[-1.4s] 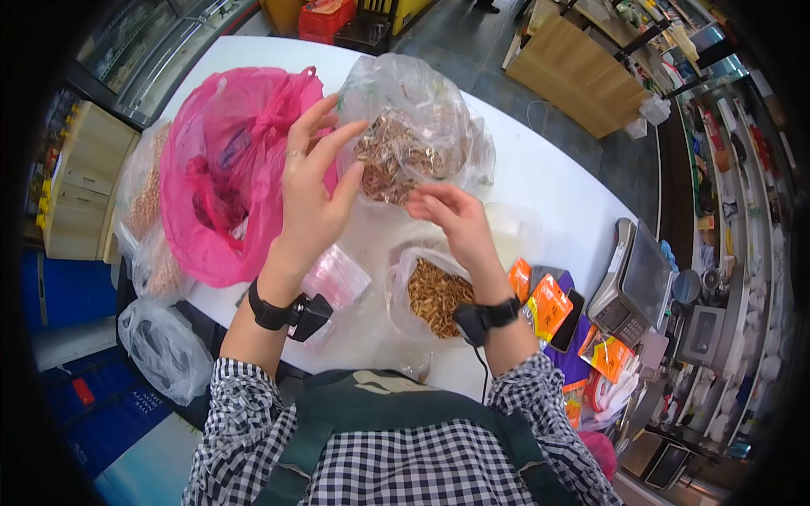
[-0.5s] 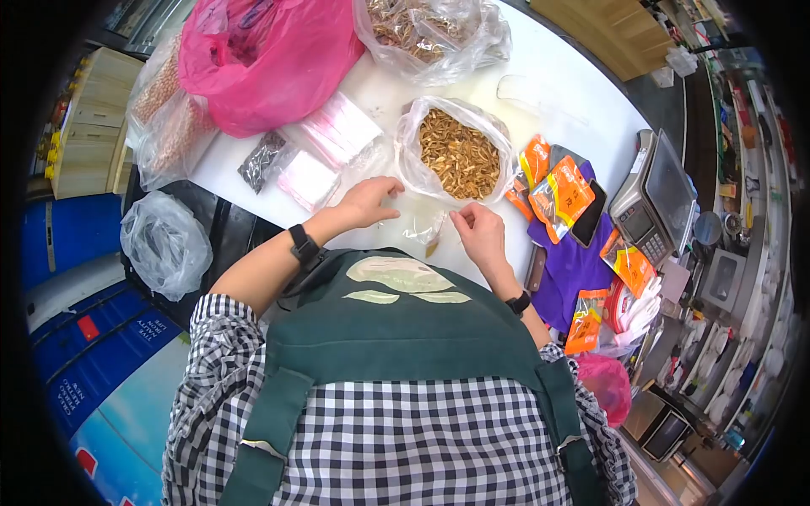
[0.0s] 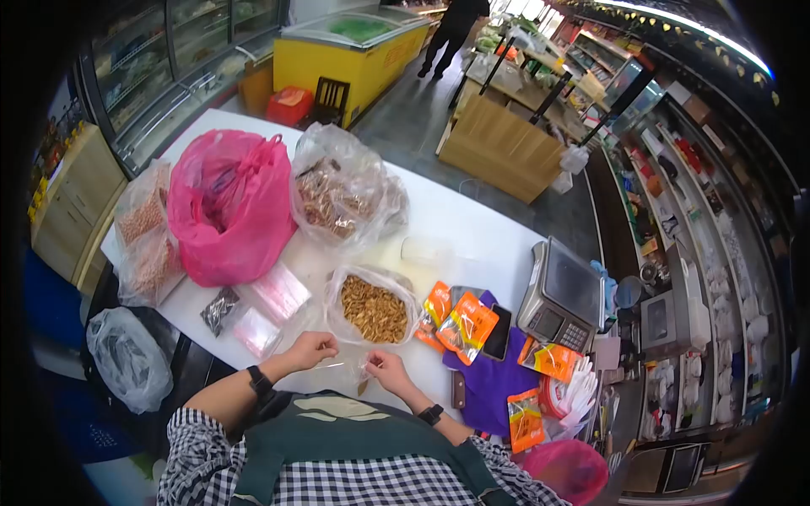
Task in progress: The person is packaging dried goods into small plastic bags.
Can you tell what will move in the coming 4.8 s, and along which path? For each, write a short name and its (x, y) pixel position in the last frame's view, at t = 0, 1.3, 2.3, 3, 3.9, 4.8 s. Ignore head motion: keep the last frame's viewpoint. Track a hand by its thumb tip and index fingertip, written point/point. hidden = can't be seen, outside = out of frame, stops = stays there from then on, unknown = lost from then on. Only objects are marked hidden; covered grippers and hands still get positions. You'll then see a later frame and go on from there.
small clear zip bag: (347, 371) (330, 311) (343, 327) (355, 286) (364, 301) (368, 301)
left hand: (337, 352)/(336, 349) (334, 332)/(342, 332) (326, 326)/(338, 324) (336, 270)/(347, 250) (359, 301)/(369, 286) (363, 306)/(373, 284)
right hand: (366, 361)/(367, 352) (376, 319)/(371, 280) (357, 321)/(345, 298) (378, 325)/(380, 303) (370, 305)/(372, 297) (373, 301)/(377, 295)

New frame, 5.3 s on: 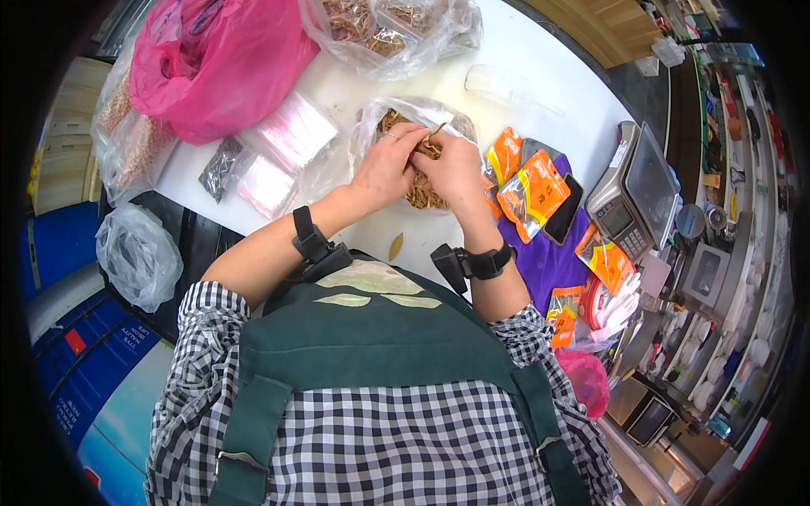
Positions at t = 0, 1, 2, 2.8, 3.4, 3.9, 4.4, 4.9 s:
small clear zip bag: (414, 151) (402, 146) (403, 143) (402, 139) (408, 146) (407, 140) (404, 136) (409, 132)
left hand: (407, 158)/(426, 130) (395, 155)/(413, 121) (390, 155)/(412, 122) (390, 145)/(412, 115) (396, 151)/(420, 122) (396, 151)/(414, 116) (390, 143)/(405, 110) (411, 137)/(410, 124)
right hand: (417, 155)/(427, 143) (424, 154)/(419, 136) (429, 194)/(422, 165) (432, 186)/(429, 167) (422, 160)/(421, 139) (416, 129)/(414, 122) (434, 132)/(426, 119) (415, 198)/(405, 161)

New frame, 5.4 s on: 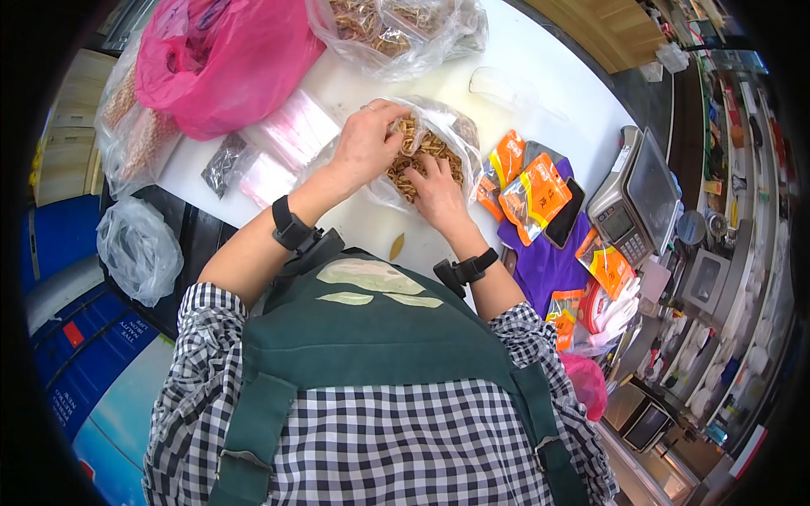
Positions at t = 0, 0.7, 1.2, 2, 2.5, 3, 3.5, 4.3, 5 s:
small clear zip bag: (405, 134) (412, 144) (409, 141) (409, 139) (410, 142) (417, 148) (412, 143) (416, 142) (429, 132)
left hand: (396, 134)/(408, 114) (399, 144)/(421, 121) (398, 144)/(416, 117) (394, 144)/(406, 118) (390, 138)/(399, 126) (407, 155)/(418, 131) (403, 146)/(409, 113) (406, 120)/(404, 116) (402, 153)/(413, 121)
right hand: (421, 192)/(409, 174) (423, 163)/(424, 139) (416, 144)/(424, 125) (426, 138)/(432, 138) (438, 142)/(439, 141) (441, 145)/(440, 145) (438, 151)/(438, 152) (402, 157)/(433, 99) (489, 99)/(482, 115)

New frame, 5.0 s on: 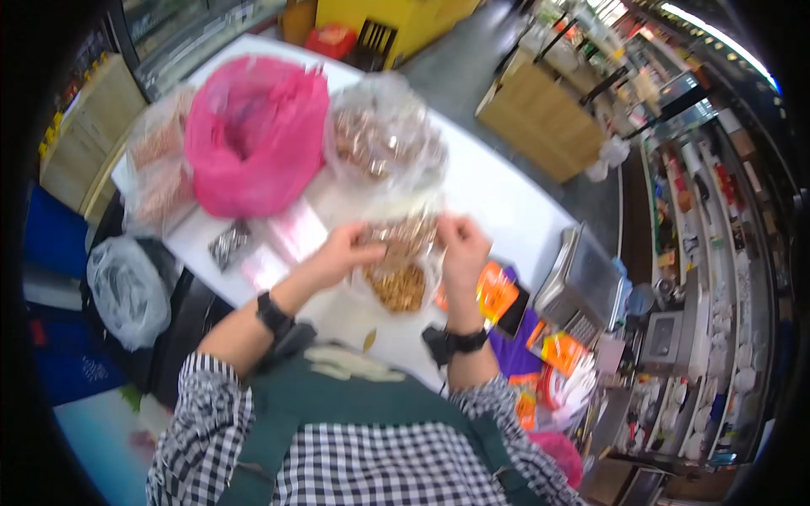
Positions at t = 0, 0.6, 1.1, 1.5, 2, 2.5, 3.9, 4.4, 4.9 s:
small clear zip bag: (402, 240) (389, 266) (383, 289) (388, 301) (383, 300) (377, 299) (381, 299) (385, 297) (382, 291)
left hand: (384, 254)/(392, 233) (380, 289)/(383, 257) (387, 307)/(385, 284) (393, 306)/(394, 281) (391, 298)/(392, 275) (373, 271)/(384, 271) (381, 271)/(380, 270) (384, 273)/(383, 270) (379, 267)/(377, 265)
right hand: (443, 217)/(438, 228) (409, 249)/(410, 248) (397, 271)/(400, 268) (402, 275)/(404, 274) (403, 281)/(406, 275) (393, 278)/(399, 279) (393, 279)/(397, 276) (390, 280)/(395, 276) (399, 275)/(402, 275)

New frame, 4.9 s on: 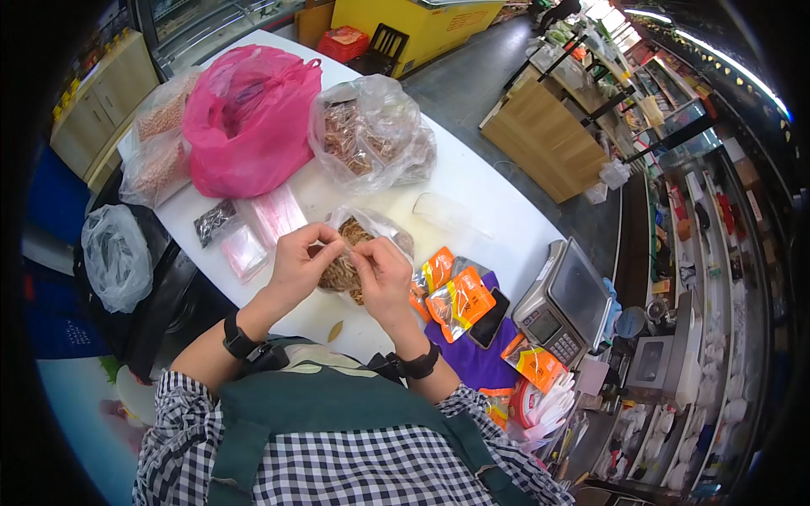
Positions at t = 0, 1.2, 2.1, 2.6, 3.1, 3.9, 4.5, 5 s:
small clear zip bag: (339, 268) (337, 270) (329, 269) (332, 264) (326, 276) (348, 272) (334, 291) (321, 273)
left hand: (340, 243)/(339, 242) (328, 237)/(327, 241) (327, 242)/(328, 244) (323, 230)/(325, 233) (321, 228)/(322, 235) (330, 252)/(324, 257) (319, 280)/(317, 278) (311, 253)/(311, 251)
right hand: (357, 252)/(361, 253) (369, 273)/(373, 274) (339, 255)/(346, 260) (367, 263)/(372, 267) (353, 247)/(356, 242) (368, 249)/(371, 258) (346, 274)/(354, 278) (303, 282)/(321, 248)

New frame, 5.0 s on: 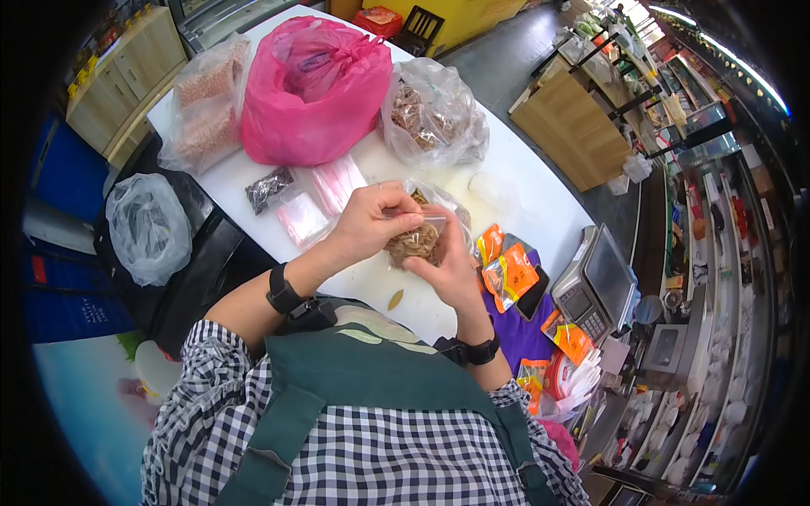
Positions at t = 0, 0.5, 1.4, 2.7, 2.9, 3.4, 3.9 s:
small clear zip bag: (415, 239) (417, 151) (422, 120) stops
left hand: (419, 218)/(416, 216) (291, 208)/(296, 204) (275, 203)/(281, 201) (312, 243)/(314, 241) (283, 224)/(281, 214) (315, 233)/(314, 223) (356, 234)/(359, 208)
right hand: (412, 245)/(426, 214) (418, 134)/(413, 132) (439, 133)/(438, 129) (408, 310)/(411, 304) (411, 315)/(416, 303) (399, 327)/(407, 311) (452, 263)/(456, 258)

